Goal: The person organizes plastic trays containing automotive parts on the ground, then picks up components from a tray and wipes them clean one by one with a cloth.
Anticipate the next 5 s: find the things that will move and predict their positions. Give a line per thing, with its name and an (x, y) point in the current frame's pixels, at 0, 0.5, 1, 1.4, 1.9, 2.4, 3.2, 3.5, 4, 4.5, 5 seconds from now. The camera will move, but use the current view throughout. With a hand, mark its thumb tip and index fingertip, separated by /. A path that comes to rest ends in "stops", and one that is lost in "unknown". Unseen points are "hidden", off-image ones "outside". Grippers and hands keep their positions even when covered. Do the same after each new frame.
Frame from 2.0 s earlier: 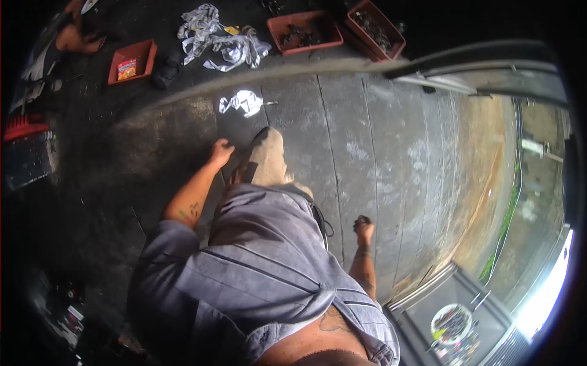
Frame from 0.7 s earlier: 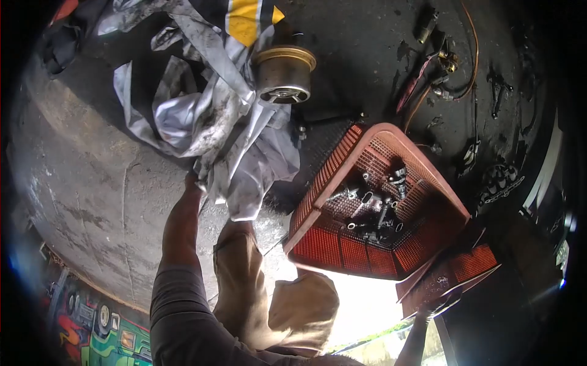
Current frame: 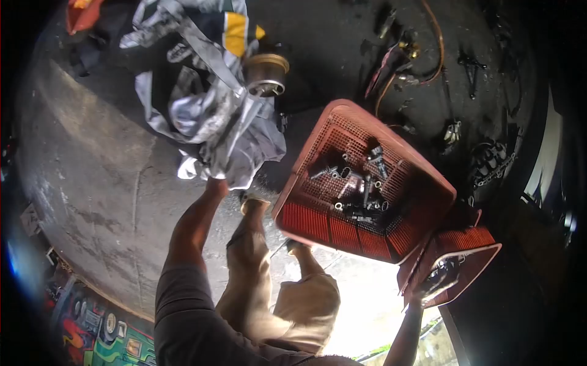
stained white cloth: (216, 101) (219, 84) (219, 84) (218, 21) outside outside stops
red mesh basket, nearly empty: (362, 185) (362, 185) (362, 185) (362, 185) (362, 185) (362, 185) (362, 185) (362, 185) (362, 185) (362, 188) (346, 192)
red tub holding a colorful packet: (83, 14) (83, 14) (83, 14) (83, 14) (83, 14) hidden outside hidden hidden hidden hidden
red basket of rounded metal parts: (454, 273) (454, 273) (451, 273) (452, 275) (452, 273) (446, 273) (436, 271) (435, 264) (435, 260) (430, 252) (413, 260)
round brass and steel part: (266, 75) (246, 5) stops
white cloth strip: (190, 167) (177, 166) (34, 156) (269, 44) hidden hidden hidden hidden hidden hidden hidden
green and white toothbrush: hidden hidden (399, 20) (396, 87) stops
left hand: (227, 168)/(227, 161) (208, 209)/(204, 206) (517, 158)/(483, 81) (231, 159)/(205, 102) outside unknown
right hand: (431, 270)/(452, 272) (427, 264)/(446, 262) (417, 256)/(445, 262) (425, 256)/(454, 265) (416, 252)/(443, 254) unknown

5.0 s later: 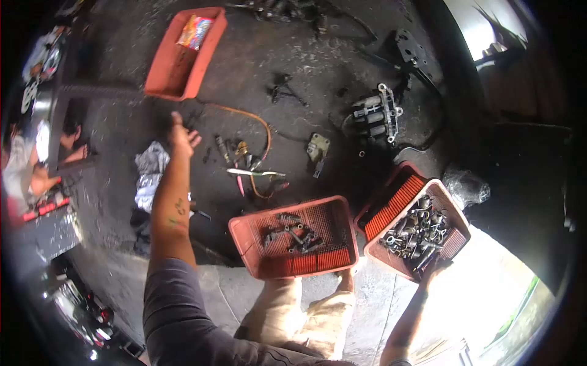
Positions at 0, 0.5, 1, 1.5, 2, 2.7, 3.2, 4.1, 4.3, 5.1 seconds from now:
red tub holding a colorful packet: (186, 53) (210, 62) (292, 75) (283, 78) stops
red basket of rounded metal parts: (418, 231) (420, 243) (416, 236) (414, 227) (359, 265) (194, 273) (195, 246) stops
red basket of dark brackets and hose: (390, 197) (390, 197) (390, 197) (390, 197) (390, 197) (390, 197) (390, 197) (408, 217) stops
left hand: (175, 110)/(178, 122) (190, 111)/(190, 108) (238, 110)/(237, 105) (385, 218)/(372, 193) (282, 270)/(289, 260) (146, 255)/(147, 251) (188, 218)/(186, 207) (312, 120)/(322, 111) (289, 126)/(291, 115) (298, 177)/(302, 154)
right hand: (439, 251)/(451, 258) (437, 254)/(451, 262) (436, 253)/(449, 260) (444, 253)/(443, 257) (412, 293)/(415, 293) (226, 304)/(231, 300) (262, 294)/(259, 285) (396, 253)/(406, 248) (405, 253)/(416, 248) (409, 258)/(426, 250)

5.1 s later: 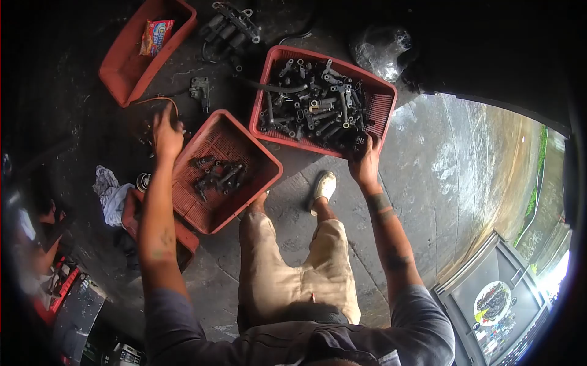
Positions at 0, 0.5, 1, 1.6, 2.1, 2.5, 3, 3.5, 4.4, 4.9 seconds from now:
stained white cloth: (112, 195) (112, 195) (112, 195) (112, 195) (112, 195) (112, 195) (112, 195) (112, 195) (118, 191) (90, 220)
red mesh basket, nearly empty: (223, 171) (223, 171) (223, 171) (216, 173) (209, 180) (201, 187) (178, 158) stops
red basket of dark brackets and hose: (323, 102) (320, 100) (320, 103) (321, 103) (323, 106) (320, 107) (318, 106) (308, 117) (282, 134) (290, 131)
left hand: (178, 120)/(170, 99) (177, 112)/(167, 98) (181, 180)/(180, 170) (225, 193)/(213, 169) (187, 216)/(166, 215) (215, 232)/(214, 228) (196, 239)/(192, 233) (121, 209)/(117, 205) (122, 195)/(111, 200) (75, 234)/(77, 238)
right hand: (350, 146)/(366, 129) (345, 143)/(363, 129) (344, 139)/(363, 127) (344, 140)/(363, 128) (329, 149)/(345, 141) (326, 144)/(337, 130) (334, 145)/(326, 134) (295, 172)/(301, 149) (290, 169)/(302, 146) (294, 169)/(294, 156)

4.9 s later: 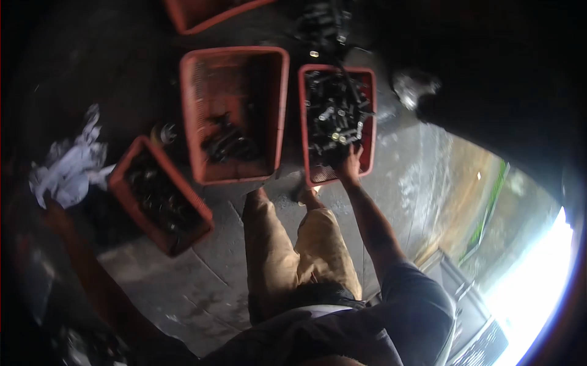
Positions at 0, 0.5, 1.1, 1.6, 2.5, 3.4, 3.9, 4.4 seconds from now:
stained white cloth: (72, 169) (124, 211) (200, 143) (202, 133) (147, 160) (119, 192) hidden hidden
red mesh basket, nearly empty: (234, 114) (234, 114) (237, 107) (232, 114) (403, 116) (540, 168) (521, 227) (512, 264)
left hand: (47, 188)/(47, 194) (97, 269)/(84, 259) (210, 157)/(173, 125) (198, 144)/(190, 129) (129, 190)/(109, 183) (86, 233)/(71, 228) unknown
right hand: (332, 156)/(335, 145) (346, 151)/(344, 147) (265, 129)/(286, 114) (273, 145)/(272, 119) (409, 151)/(415, 137) (498, 164)/(531, 176) (503, 231)/(508, 230) (486, 272)/(492, 256)

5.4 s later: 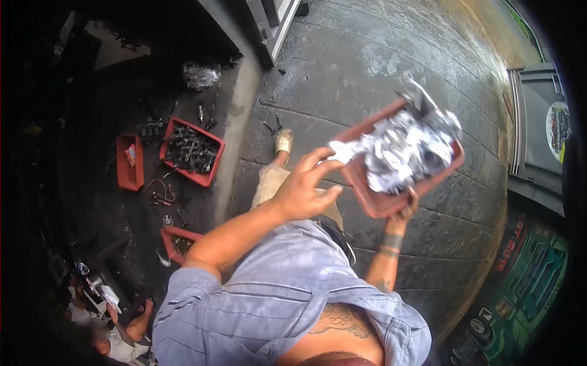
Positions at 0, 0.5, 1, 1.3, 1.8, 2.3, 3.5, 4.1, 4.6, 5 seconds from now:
stained white cloth: (408, 146) (398, 90) hidden hidden hidden hidden hidden hidden hidden (283, 78)
red mesh basket, nearly empty: (399, 160) (387, 107) hidden hidden hidden hidden hidden hidden hidden (289, 93)
thin dark metal part: (278, 122) (278, 122) (278, 122) (277, 123) (275, 126) (272, 129) (279, 131) (219, 148) hidden hidden
small black fitting: (282, 70) (282, 70) (282, 70) (280, 70) (278, 83) hidden hidden hidden hidden hidden
left hand: (333, 183)/(339, 158) (268, 123)/(265, 115) (278, 113)/(277, 110) (286, 76)/(284, 69) (283, 87)/(282, 83) (271, 129)/(271, 122) (277, 126)/(278, 124) (213, 143)/(206, 140) (215, 132)/(212, 128) (206, 123)/(201, 123)
right hand: (412, 186)/(407, 179) (402, 121)/(397, 120) unknown

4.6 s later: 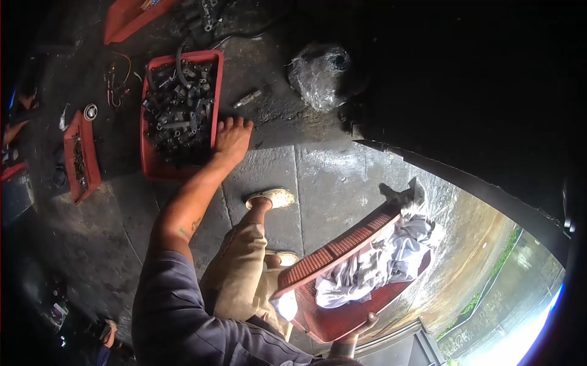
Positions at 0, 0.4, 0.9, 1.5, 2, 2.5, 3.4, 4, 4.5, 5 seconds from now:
stained white cloth: hidden (373, 257) (355, 303) outside outside hidden hidden hidden hidden hidden
red mesh basket, nearly empty: hidden (353, 273) (345, 286) (333, 301) outside hidden hidden hidden hidden hidden
silver cylindrical part: (247, 99) (255, 94) (138, 89) hidden hidden hidden hidden hidden hidden hidden
left hand: (242, 132)/(247, 120) (253, 101)/(249, 90) (142, 89)/(142, 88) outside outside unknown

